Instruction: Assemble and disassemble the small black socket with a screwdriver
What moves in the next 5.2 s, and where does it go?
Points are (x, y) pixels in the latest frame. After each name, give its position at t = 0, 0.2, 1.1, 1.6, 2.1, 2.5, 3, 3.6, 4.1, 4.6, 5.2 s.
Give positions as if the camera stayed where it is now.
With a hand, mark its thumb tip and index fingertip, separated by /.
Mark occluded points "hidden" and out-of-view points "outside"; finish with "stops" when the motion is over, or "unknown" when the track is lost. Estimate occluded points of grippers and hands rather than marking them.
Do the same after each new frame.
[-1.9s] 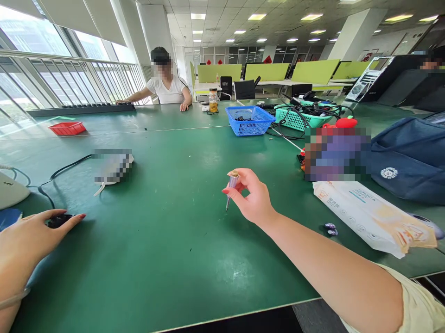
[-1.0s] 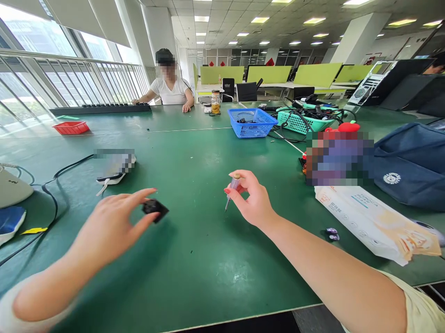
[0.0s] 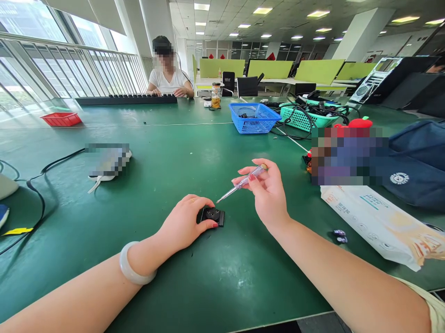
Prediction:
small black socket: (211, 216) (211, 216) (212, 216) (212, 216) (212, 216) (211, 216) (212, 216) (209, 201) (211, 187) stops
clear-handled screwdriver: (243, 183) (239, 188) (239, 193) (237, 191) (238, 187) (237, 188) (239, 188) (232, 185) (230, 170) (236, 169) (236, 169)
left hand: (215, 222)/(213, 210) (216, 222)/(214, 210) (216, 219)/(217, 209) (216, 220)/(216, 211) (217, 219)/(217, 211) (216, 219)/(217, 211) (216, 219)/(216, 209) (210, 202)/(211, 194) (213, 189)/(212, 181) (212, 191)/(213, 184) (211, 191)/(212, 184)
right hand: (248, 173)/(254, 164) (244, 180)/(247, 169) (245, 189)/(243, 172) (243, 188)/(241, 172) (242, 175)/(244, 163) (240, 178)/(242, 163) (243, 182)/(246, 170) (236, 182)/(235, 175) (236, 167)/(241, 160) (242, 161)/(247, 156) (242, 161)/(247, 156)

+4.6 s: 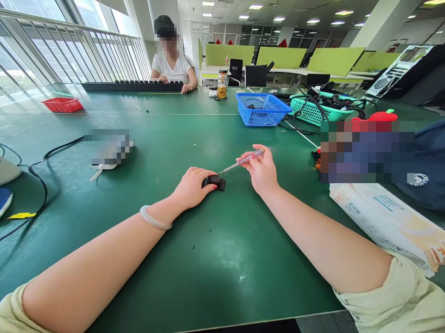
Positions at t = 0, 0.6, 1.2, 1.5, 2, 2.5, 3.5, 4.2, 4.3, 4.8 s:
clear-handled screwdriver: (241, 162) (241, 163) (241, 162) (239, 165) (241, 165) (245, 171) (245, 169) (244, 169) (243, 170) (244, 163)
right hand: (248, 154)/(254, 149) (249, 154)/(254, 149) (247, 154)/(253, 148) (245, 155)/(251, 152) (248, 149)/(249, 159) (255, 145)/(255, 166) (250, 145)/(249, 168) (251, 148)/(249, 168) (249, 151)/(249, 169) (251, 146)/(247, 159)

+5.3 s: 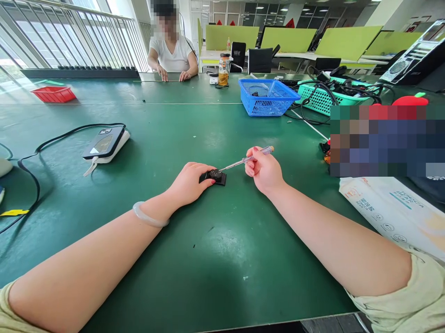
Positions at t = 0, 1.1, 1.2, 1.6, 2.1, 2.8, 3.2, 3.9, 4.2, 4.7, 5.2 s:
right hand: (250, 144)/(250, 157) (249, 145)/(247, 157) (250, 146)/(247, 157) (244, 148)/(246, 157) (245, 148)/(243, 155) (245, 145)/(249, 152) (248, 148)/(250, 151) (246, 147)/(250, 153) (241, 149)/(247, 156) (248, 145)/(251, 152) (251, 141)/(247, 155)

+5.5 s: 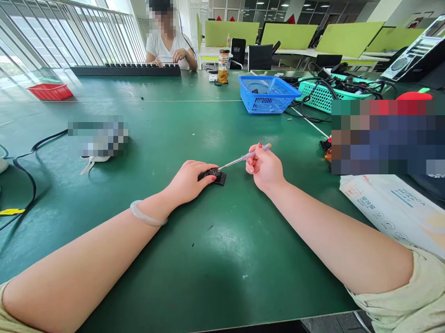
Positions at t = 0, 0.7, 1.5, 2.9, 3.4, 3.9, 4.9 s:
clear-handled screwdriver: (245, 157) (244, 157) (242, 157) (240, 156) stops
right hand: (255, 136)/(252, 152) (252, 136)/(251, 152) (249, 136)/(248, 153) (246, 140)/(244, 154) (239, 150)/(242, 149) (237, 151)/(243, 150) (241, 146)/(245, 148)

